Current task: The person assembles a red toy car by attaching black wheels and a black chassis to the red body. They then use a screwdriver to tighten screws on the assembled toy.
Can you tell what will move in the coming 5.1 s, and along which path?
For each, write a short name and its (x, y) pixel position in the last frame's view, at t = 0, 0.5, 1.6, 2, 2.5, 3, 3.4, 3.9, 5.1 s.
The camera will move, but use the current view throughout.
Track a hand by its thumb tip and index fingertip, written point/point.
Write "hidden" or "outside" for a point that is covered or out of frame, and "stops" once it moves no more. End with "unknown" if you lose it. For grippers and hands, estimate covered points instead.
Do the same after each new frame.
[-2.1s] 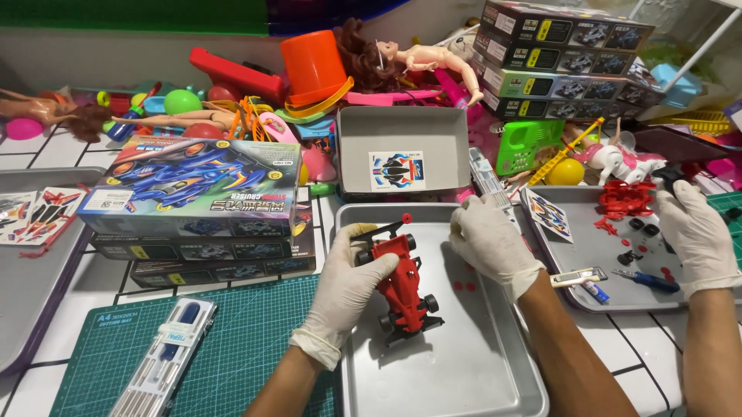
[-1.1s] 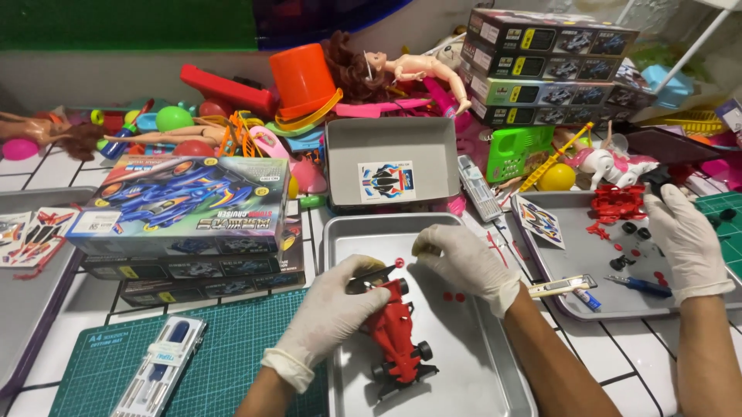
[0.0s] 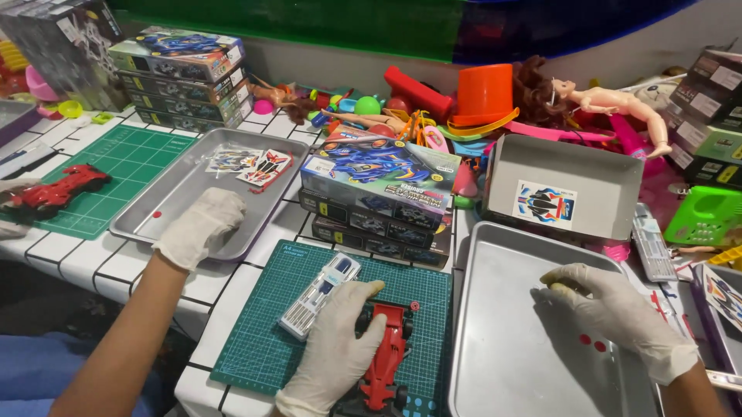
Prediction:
red toy car: (386, 353) (412, 363) stops
white screwdriver set case with clear lid: (319, 295) (330, 293) (328, 394) (326, 379) outside (335, 348) (301, 322) (322, 299) (321, 279)
blue screwdriver handle: (335, 275) (336, 279) (353, 397) (344, 402) outside (310, 342) (271, 314) (290, 288) (285, 273)
left hand: (383, 313)/(383, 284) (327, 324)/(303, 276) outside/(241, 355) (294, 401)/(300, 334) (375, 371)/(409, 385) (333, 374)/(329, 305) (285, 339)/(300, 282) (292, 307)/(305, 278) (266, 277)/(274, 270)
right hand: (544, 292)/(540, 288) (581, 278)/(574, 260) outside/(349, 377) outside/(340, 371) outside/(362, 376) (373, 401)/(359, 329) (337, 361)/(321, 304) (341, 290)/(333, 265) (334, 244)/(331, 241)

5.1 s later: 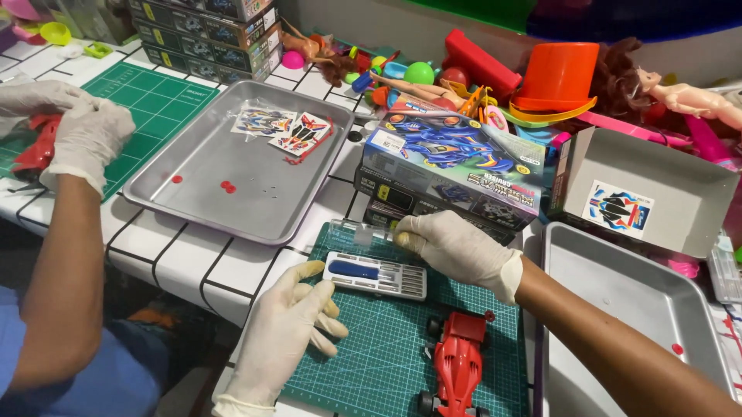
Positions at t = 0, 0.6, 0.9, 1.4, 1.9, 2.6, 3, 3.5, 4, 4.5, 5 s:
white screwdriver set case with clear lid: (374, 276) (378, 282) (380, 284) (381, 282) (381, 281) (379, 284) (378, 281) (380, 287) (367, 304) stops
left hand: (329, 277)/(330, 264) (356, 293)/(344, 259) (356, 294)/(343, 270) (353, 287)/(347, 255) (351, 297)/(345, 245) (343, 293)/(348, 251) (341, 290)/(346, 254) (345, 298)/(348, 263) (353, 321)/(350, 282) (356, 327)/(348, 288) (354, 325)/(339, 308)
right hand: (398, 239)/(388, 233) (410, 313)/(406, 263) (412, 307)/(407, 270) (413, 304)/(405, 270) (413, 299)/(403, 268) (411, 309)/(402, 273) (410, 302)/(406, 270) (412, 316)/(400, 273) (371, 313)/(377, 294) (391, 325)/(388, 298) (387, 329)/(385, 298)

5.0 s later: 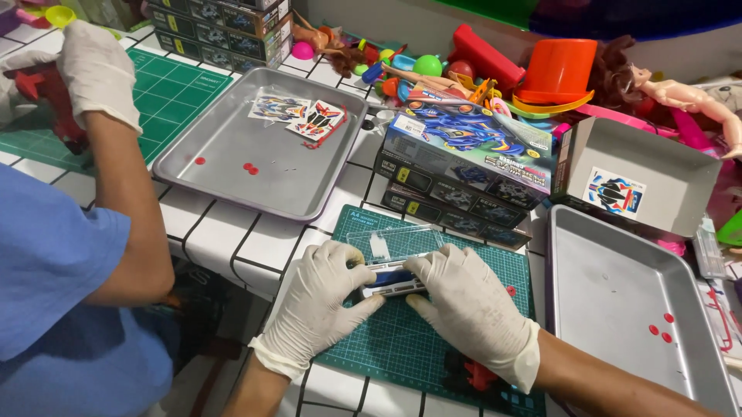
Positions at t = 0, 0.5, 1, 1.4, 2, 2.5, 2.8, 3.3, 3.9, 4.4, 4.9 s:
white screwdriver set case with clear lid: (393, 279) (403, 275) (410, 272) (409, 272) (396, 272) (379, 274) stops
blue screwdriver handle: (391, 278) (391, 278) (389, 276) (391, 276) (405, 278) (330, 271) (344, 273) (346, 280) (346, 277) (338, 270) (340, 271)
left hand: (381, 296)/(367, 280) (388, 299)/(370, 275) (387, 298)/(378, 268) (386, 298)/(372, 274) (399, 304)/(387, 241) (345, 280)/(354, 267) (361, 283)/(361, 271) (365, 285)/(368, 282) (363, 285)/(362, 274) (351, 275)/(357, 269) (353, 277)/(360, 267)
right hand: (410, 300)/(409, 271) (424, 302)/(409, 272) (430, 279)/(424, 247) (427, 284)/(423, 251) (435, 275)/(426, 257) (396, 288)/(379, 282) (376, 293)/(367, 295) (387, 287)/(377, 284) (378, 288)/(390, 286) (390, 284)/(374, 297) (376, 289)/(368, 293)

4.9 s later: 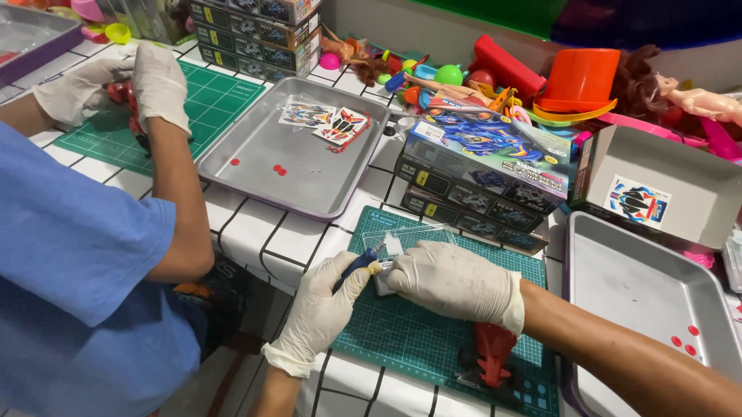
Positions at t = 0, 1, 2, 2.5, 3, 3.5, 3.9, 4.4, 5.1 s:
blue screwdriver handle: (357, 265) (502, 354) (525, 368) (536, 386) (473, 381) outside outside outside (645, 293)
metal screwdriver bit: hidden (574, 357) (594, 367) (612, 389) (496, 353) hidden hidden hidden (621, 277)
left hand: (369, 270)/(376, 262) (513, 369)/(512, 332) (537, 386)/(532, 353) (559, 404)/(547, 374) (493, 393)/(497, 388) outside/(538, 383) outside (475, 348)/(468, 328) (498, 333)/(461, 270)
right hand: (390, 283)/(382, 286) (591, 345)/(596, 343) (603, 376)/(605, 345) (624, 383)/(621, 379) outside/(587, 343) outside outside (737, 378)/(701, 364) (634, 298)/(627, 290)

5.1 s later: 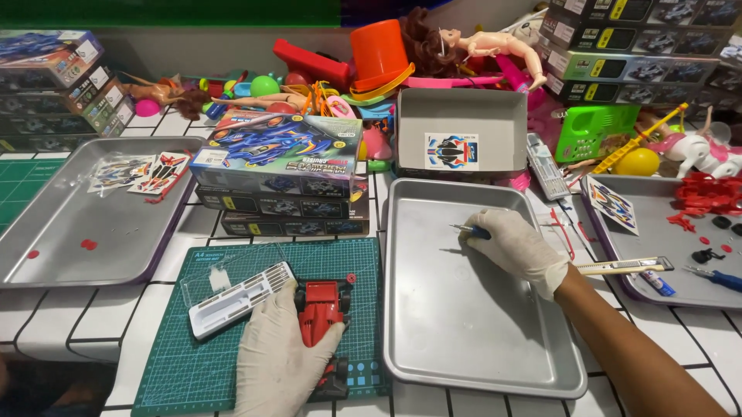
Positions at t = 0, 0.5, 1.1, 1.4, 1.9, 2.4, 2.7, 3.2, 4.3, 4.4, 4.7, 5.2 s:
blue screwdriver handle: (478, 233) (474, 235) (499, 222) (500, 216) (510, 210) (514, 228) (516, 233) (513, 238) (510, 247) (511, 244) (518, 239) (522, 238)
metal screwdriver bit: (456, 226) (449, 232) (472, 214) (474, 209) (483, 199) (467, 226) (469, 233) (468, 239) (464, 251) (462, 250) (463, 242) (465, 241)
left hand: (338, 324)/(290, 278) (347, 326)/(303, 293) (459, 273)/(458, 262) (456, 243)/(452, 242) (460, 244)/(457, 247) (442, 229)/(447, 229) (454, 232)/(452, 238) (452, 238)/(453, 242) (444, 253)/(441, 251) (443, 254)/(445, 250) (453, 240)/(460, 236) (462, 238)/(468, 232)
right hand: (470, 241)/(465, 235) (466, 241)/(466, 238) (488, 231)/(483, 212) (490, 225)/(488, 205) (502, 217)/(500, 200) (488, 226)/(486, 216) (493, 237)/(490, 225) (492, 245)/(487, 232) (488, 249)/(481, 243) (486, 245)/(478, 242) (491, 237)/(478, 237) (494, 237)/(482, 235)

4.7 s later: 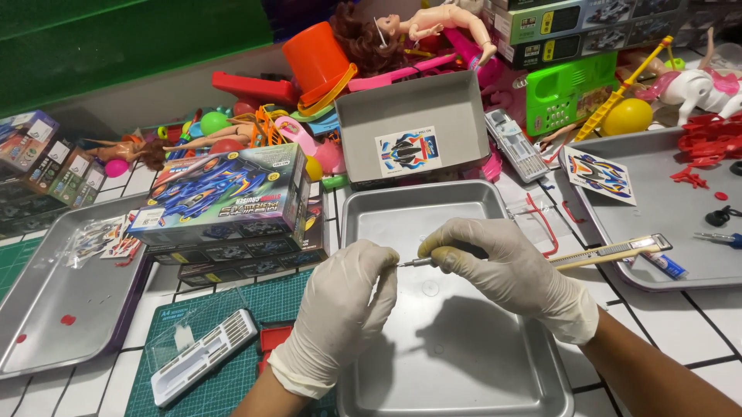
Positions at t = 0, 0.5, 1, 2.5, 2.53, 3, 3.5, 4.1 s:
left hand: (388, 267)/(392, 262) (390, 267)/(394, 260) (390, 267)/(391, 260) (387, 265)/(391, 266) (387, 266)/(391, 266) (392, 260)/(397, 261) (391, 259)/(400, 256) (306, 280)/(323, 265)

